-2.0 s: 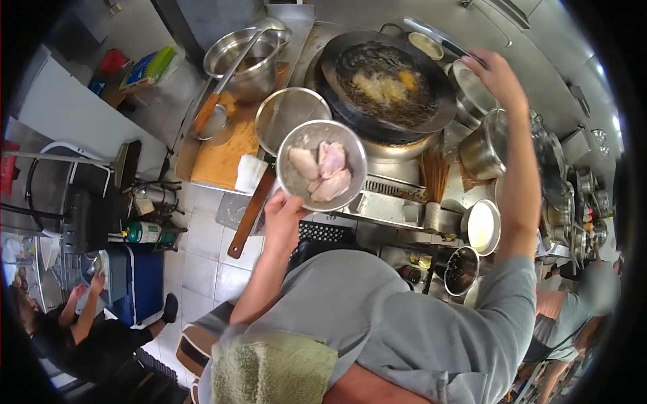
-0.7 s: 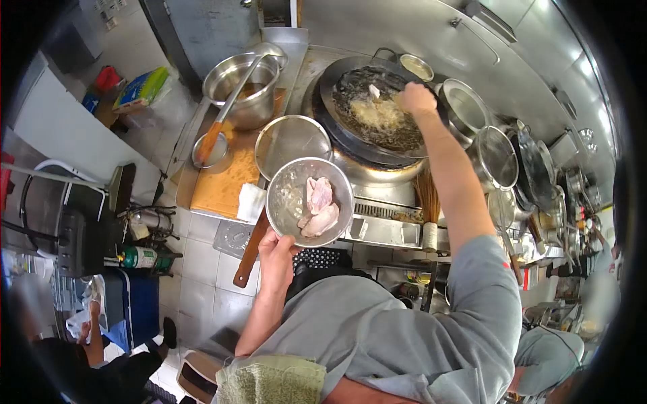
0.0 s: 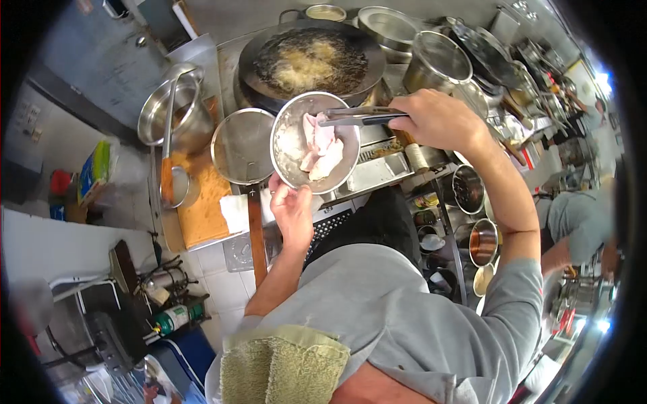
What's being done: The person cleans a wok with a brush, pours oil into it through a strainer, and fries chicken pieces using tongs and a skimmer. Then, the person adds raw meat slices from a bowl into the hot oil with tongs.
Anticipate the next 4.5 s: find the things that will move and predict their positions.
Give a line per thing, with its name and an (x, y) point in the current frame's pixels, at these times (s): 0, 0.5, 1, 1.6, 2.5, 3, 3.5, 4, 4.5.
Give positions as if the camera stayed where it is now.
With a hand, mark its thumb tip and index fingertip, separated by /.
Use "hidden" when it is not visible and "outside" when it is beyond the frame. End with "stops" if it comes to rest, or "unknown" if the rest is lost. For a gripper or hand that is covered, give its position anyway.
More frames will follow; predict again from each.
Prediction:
steel mixing bowl: (314, 142) (312, 133) (310, 132) (307, 123) (300, 131) (295, 145) (302, 134) (274, 143) (264, 163)
metal tongs with black grips: (362, 116) (366, 97) (372, 42) (378, 39) (370, 34) (361, 52) (330, 107) (300, 24) (287, 15)
raw chicken piece: (321, 132) (322, 117) (347, 58) hidden hidden hidden hidden hidden hidden
raw chicken piece: (328, 161) (328, 161) (328, 161) (328, 161) (319, 56) (335, 81) hidden hidden hidden
raw chicken piece: (309, 131) (309, 131) (309, 131) (309, 131) (309, 131) (309, 131) (299, 132) (275, 38) hidden
left hand: (305, 187)/(303, 192) (303, 173)/(302, 172) (299, 170)/(299, 157) (301, 162)/(302, 159) (293, 168)/(292, 158) (289, 182)/(291, 175) (290, 175)/(291, 178) (272, 182)/(271, 173) (266, 200)/(265, 192)
right hand: (398, 124)/(402, 114) (402, 96)/(395, 84) (390, 46)/(388, 40) (404, 51)/(393, 38) (403, 37)/(395, 27) (381, 55)/(382, 48) (357, 108)/(353, 99) (325, 25)/(326, 20) (307, 14)/(316, 13)

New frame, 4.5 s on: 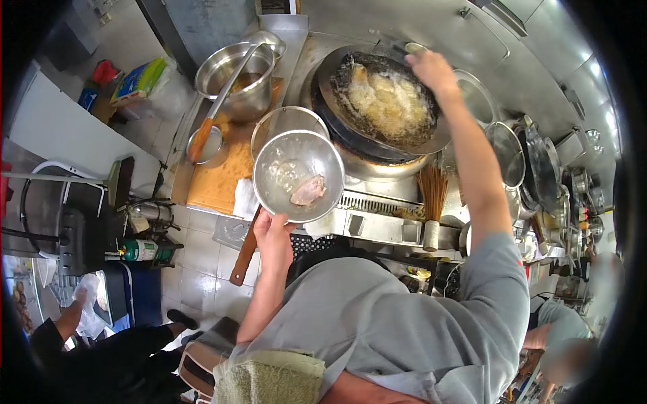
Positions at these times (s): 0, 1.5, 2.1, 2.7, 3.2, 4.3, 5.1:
steel mixing bowl: (298, 177) (341, 179) (241, 223) (175, 267) (208, 254) outside hidden
metal tongs with black grips: (392, 48) (417, 72) (369, 60) (205, 160) stops
raw chicken piece: (308, 190) (397, 71) hidden hidden hidden hidden hidden
left hand: (283, 212)/(286, 203) (312, 214)/(317, 205) (230, 259)/(231, 254) (173, 297)/(173, 286) (193, 276)/(196, 267) outside (352, 277)/(357, 268)
right hand: (410, 56)/(418, 59) (433, 83)/(434, 78) (399, 80)/(400, 88) (210, 150)/(197, 159) (328, 249)/(314, 247) (361, 388)/(357, 382) (497, 310)/(493, 300)

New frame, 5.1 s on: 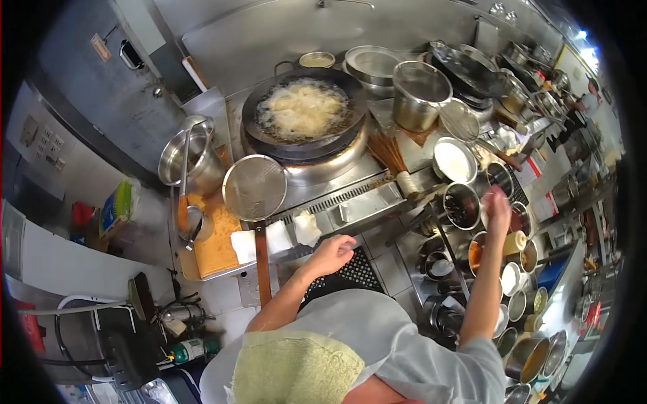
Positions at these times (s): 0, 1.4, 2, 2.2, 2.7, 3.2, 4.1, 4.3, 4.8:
mesh strainer with metal handle: (423, 83) (353, 45) (337, 60) (328, 66) (312, 79) (309, 63) (344, 70) (380, 62) (421, 82)
left hand: (352, 252)/(353, 244) (343, 131)/(339, 137) (339, 133)/(336, 140) (339, 132)/(335, 140) (341, 131)/(337, 138) stops
right hand: (499, 194)/(491, 191) (421, 112)/(411, 99) (401, 106)/(391, 96) (397, 101)/(388, 91) (387, 97)/(379, 94) (393, 89)/(383, 77) (408, 116)/(401, 111) (435, 120)/(429, 113) (476, 138)/(463, 135)

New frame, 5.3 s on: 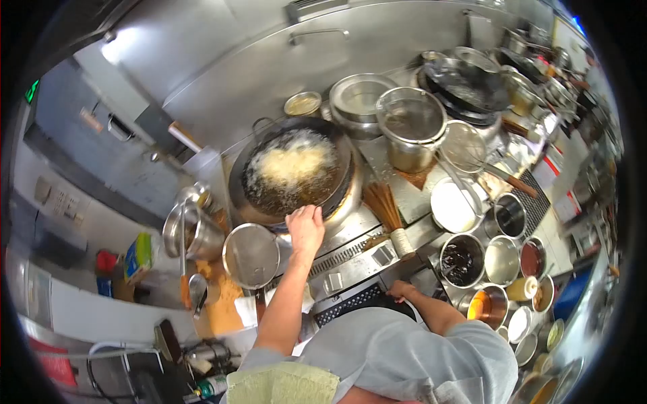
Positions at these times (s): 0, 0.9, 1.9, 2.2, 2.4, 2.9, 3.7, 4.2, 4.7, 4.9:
wire skimmer with wooden handle: (252, 257) (252, 257) (250, 257) (228, 251) (236, 247) (202, 191) (252, 167) (237, 175) (244, 173) (258, 178)
left hand: (319, 208)/(316, 213) (283, 326)/(279, 321) (257, 341)/(267, 338) (266, 338)/(266, 335) (275, 330)/(273, 328) (250, 301)/(248, 293) (248, 240)/(252, 240) (238, 262)/(239, 259) (245, 252)/(244, 254) (247, 251)/(251, 251)
right hand: (385, 292)/(388, 296) (424, 258)/(417, 260) (434, 339)/(435, 344) (425, 318)/(426, 316) (425, 310)/(423, 305) (424, 315)/(425, 318) (420, 329)/(422, 333) (417, 318)/(416, 321) stops

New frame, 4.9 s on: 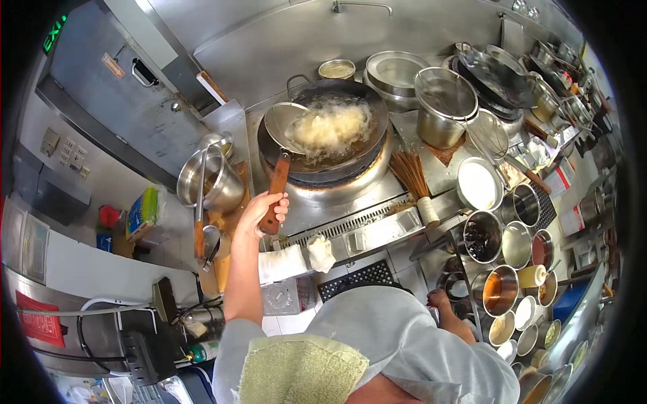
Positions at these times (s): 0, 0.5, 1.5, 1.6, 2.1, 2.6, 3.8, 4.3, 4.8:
wire skimmer with wooden handle: (292, 128) (304, 129) (279, 133) (282, 134) (284, 126) (282, 124) (255, 121) (253, 113) (230, 72)
left hand: (281, 193)/(284, 194) (282, 186)/(296, 184) (280, 211)/(288, 208) (274, 214)/(284, 209) (288, 209)/(290, 205) (280, 207)/(286, 202) (261, 211)/(259, 208) (248, 189)/(256, 186) (235, 143)/(230, 144)
right hand: (427, 295)/(426, 298) (423, 293)/(423, 295) (422, 293)/(422, 293) (421, 292)/(421, 293) (422, 288)/(421, 289) (424, 289)/(423, 291) (422, 290)/(422, 290) (421, 307)/(421, 306) (420, 306)/(419, 307)

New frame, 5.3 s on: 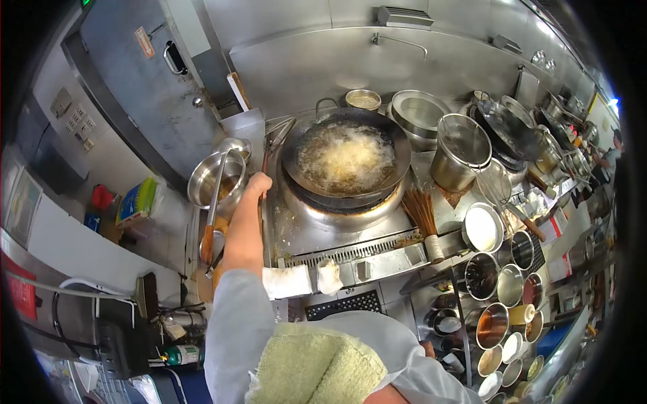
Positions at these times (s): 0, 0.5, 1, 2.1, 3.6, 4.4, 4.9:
wire skimmer with wooden handle: (282, 134) (273, 121) (359, 127) (359, 147) (378, 137) (342, 147) (363, 147)
left hand: (265, 183)/(267, 189) (316, 244)/(313, 235) (346, 262)/(365, 263) (287, 352)/(288, 354) (301, 357)/(301, 357) stops
right hand: (411, 348)/(413, 348) (402, 301)/(394, 296) (387, 269)/(385, 250) (413, 198)/(409, 194) (420, 196)/(420, 191) (416, 211)/(409, 200) (446, 226)/(438, 209)

